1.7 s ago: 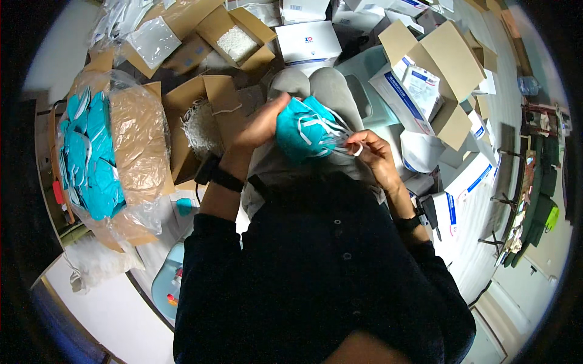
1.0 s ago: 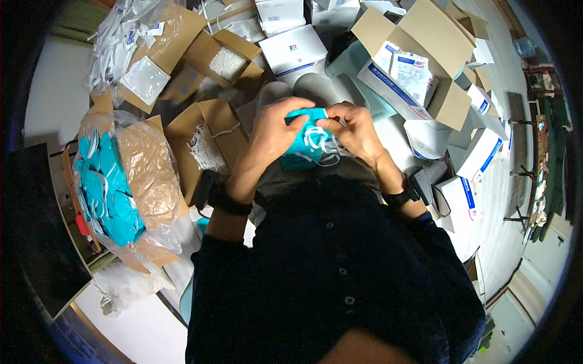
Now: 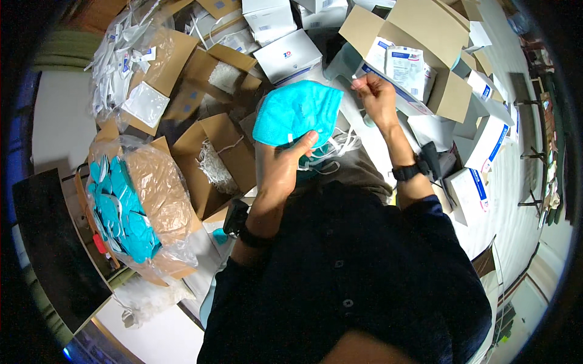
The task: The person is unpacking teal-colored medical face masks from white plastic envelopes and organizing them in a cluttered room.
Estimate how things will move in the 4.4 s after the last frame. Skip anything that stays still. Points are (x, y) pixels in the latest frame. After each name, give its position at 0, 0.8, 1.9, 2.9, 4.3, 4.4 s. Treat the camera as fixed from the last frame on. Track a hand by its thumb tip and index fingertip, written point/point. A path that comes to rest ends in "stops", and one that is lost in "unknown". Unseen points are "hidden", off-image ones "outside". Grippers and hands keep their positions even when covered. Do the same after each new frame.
teal face mask: (297, 113) (320, 144) (296, 142) (317, 195) (313, 203) (310, 208)
teal face mask: (314, 158) (314, 158) (314, 158) (314, 158) (273, 157) (280, 157)
bunch of white elastic straps: hidden hidden hidden (336, 143) (303, 129) (308, 120)
left hand: (313, 132)/(302, 117) (318, 164)/(319, 153) (297, 147)/(289, 147) (304, 193)/(301, 187) (310, 160)/(309, 163) (308, 167)/(309, 168)
right hand: (350, 87)/(349, 90) (346, 95)/(341, 99) (306, 127)/(308, 124) (343, 140)/(346, 142) (303, 148)/(312, 138) (309, 131)/(317, 125)

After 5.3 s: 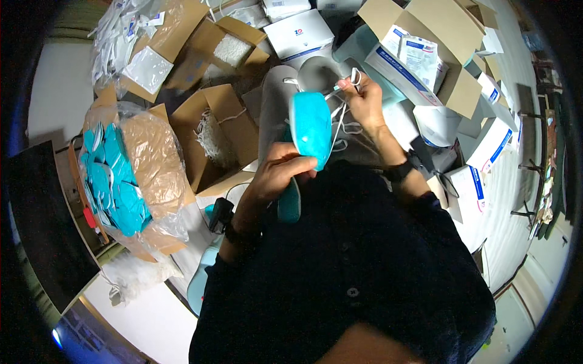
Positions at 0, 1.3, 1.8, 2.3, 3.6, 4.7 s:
teal face mask: (289, 202) (290, 167) (290, 153) (283, 156) (285, 182) (306, 183)
teal face mask: (311, 127) (295, 109) (281, 85) (277, 94) (288, 170) (308, 175)
bunch of white elastic straps: (352, 82) (314, 113) (304, 121) (310, 120) (316, 123) (330, 110)
left hand: (315, 152)/(311, 168) (292, 124)/(289, 125) (269, 113)/(265, 110) (261, 116)/(259, 112) (294, 149)/(284, 143) (305, 149)/(303, 149)
right hand: (338, 83)/(340, 80) (310, 112)/(309, 105) (306, 104)/(297, 118) (289, 122)/(289, 135) (305, 130)/(311, 123) (321, 99)/(322, 103)

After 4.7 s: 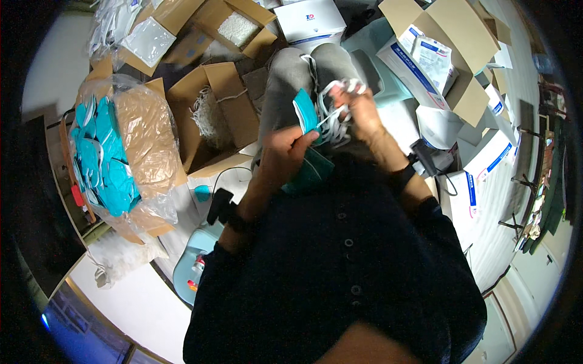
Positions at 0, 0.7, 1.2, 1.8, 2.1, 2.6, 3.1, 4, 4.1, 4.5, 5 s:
teal face mask: (309, 173) (302, 166) (289, 184) (285, 181) (292, 168) (283, 162) (296, 160) (249, 167) (245, 158) (104, 178) hidden
teal face mask: (312, 166) (305, 157) (287, 174) (289, 173) (297, 161) (285, 152) (299, 150) (247, 159) (244, 152) (101, 170) hidden
teal face mask: (306, 114) (282, 99) (301, 110) (310, 109) (300, 106) (278, 103) (287, 110) (235, 136) (234, 127) (87, 160) hidden
bunch of white elastic straps: (341, 100) (327, 113) (344, 93) (335, 86) (326, 96) (341, 94) (324, 114) (321, 69) (333, 69) (345, 81) (298, 75)
left hand: (312, 138)/(309, 137) (295, 116)/(294, 108) (297, 124)/(308, 135) (297, 131)/(291, 117) (293, 117)/(290, 121) (266, 115)/(264, 115) (282, 114)/(283, 114) (211, 144)/(224, 139) (213, 134)/(225, 130) (79, 186)/(87, 172) (294, 114)/(277, 63)
right hand: (333, 88)/(333, 92) (312, 116)/(317, 111) (330, 95)/(335, 92) (318, 85)/(324, 87) (310, 97)/(315, 93) (331, 88)/(336, 82) (298, 121)/(301, 124) (316, 76)/(315, 59) (338, 78)/(332, 62) (330, 83)/(331, 77) (266, 68)/(269, 74)

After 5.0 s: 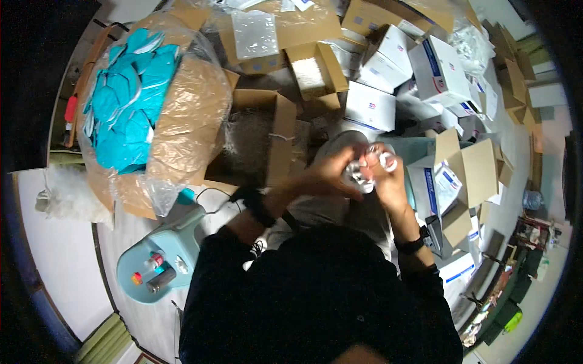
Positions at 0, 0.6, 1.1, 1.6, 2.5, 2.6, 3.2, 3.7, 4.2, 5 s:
bunch of white elastic straps: (372, 167) (331, 167) (231, 126) (252, 128) hidden hidden hidden hidden hidden hidden
stack of white plastic mask envelopes: (446, 185) (446, 185) (446, 185) (440, 187) (464, 182) (466, 184) (383, 182) (390, 202) (376, 200) (378, 210)
left hand: (360, 196)/(367, 150) (333, 180)/(331, 171) (251, 137)/(248, 130) (257, 174)/(256, 169) (309, 167)/(309, 158) (324, 165)/(325, 152) (388, 177)/(387, 169) (387, 201)/(389, 194) (398, 220)/(402, 217) (381, 197)/(384, 185)
right hand: (368, 155)/(364, 158) (363, 168)/(329, 169) (370, 202)/(357, 197) (444, 192)/(446, 193) (470, 190)/(473, 187) (475, 193)/(478, 190) (398, 196)/(401, 184) (399, 196)/(402, 194) (383, 172)/(384, 174) (391, 195)/(394, 191)

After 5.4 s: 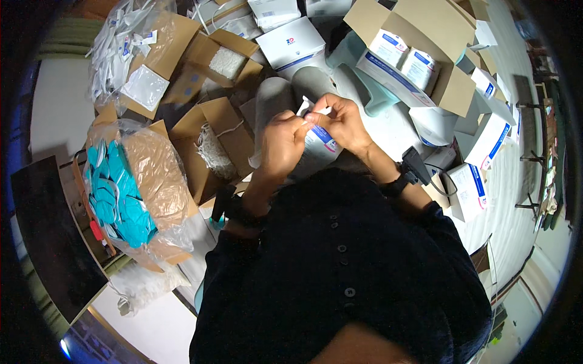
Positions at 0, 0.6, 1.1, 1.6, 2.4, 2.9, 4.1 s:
stack of white plastic mask envelopes: (315, 144) (314, 151) (307, 159) (325, 148) (285, 153) (280, 140) (328, 116)
left hand: (310, 125)/(304, 128) (308, 141)/(308, 139) (304, 131)/(292, 135) (325, 166)/(318, 163) (265, 129)/(265, 129) (263, 132)/(270, 134) (291, 125)/(291, 121)
right hand: (310, 116)/(313, 115) (315, 99)/(312, 97) (300, 122)/(311, 127) (318, 86)/(322, 95) (295, 193)/(285, 143) (309, 148)/(297, 137) (361, 116)/(355, 116)

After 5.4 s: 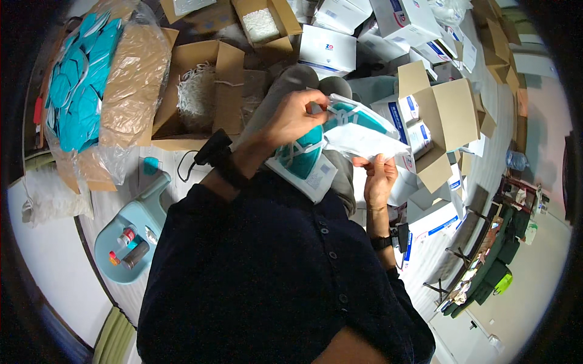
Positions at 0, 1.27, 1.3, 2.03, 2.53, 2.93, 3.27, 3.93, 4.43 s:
stack of white plastic mask envelopes: (364, 140) (381, 129) (386, 129) (340, 77) outside outside hidden hidden hidden
teal face mask: (353, 116) (269, 147) stops
teal face mask: hidden (316, 115) (315, 114) (304, 148) (304, 148) (304, 148) (303, 145) (315, 101) (363, 113)
left hand: (327, 116)/(329, 108) (289, 118)/(288, 116) (287, 115)/(286, 115) (336, 105)/(333, 105) outside outside (306, 126)/(317, 112) (299, 104)/(307, 99) (322, 109)/(320, 98)
right hand: (384, 155)/(375, 150) (387, 156)/(390, 152) (393, 156)/(396, 152) (349, 106)/(343, 103) (350, 122)/(348, 117) (355, 126)/(351, 126) (354, 146)/(351, 144) (339, 149)/(344, 132) (400, 129)/(400, 124)

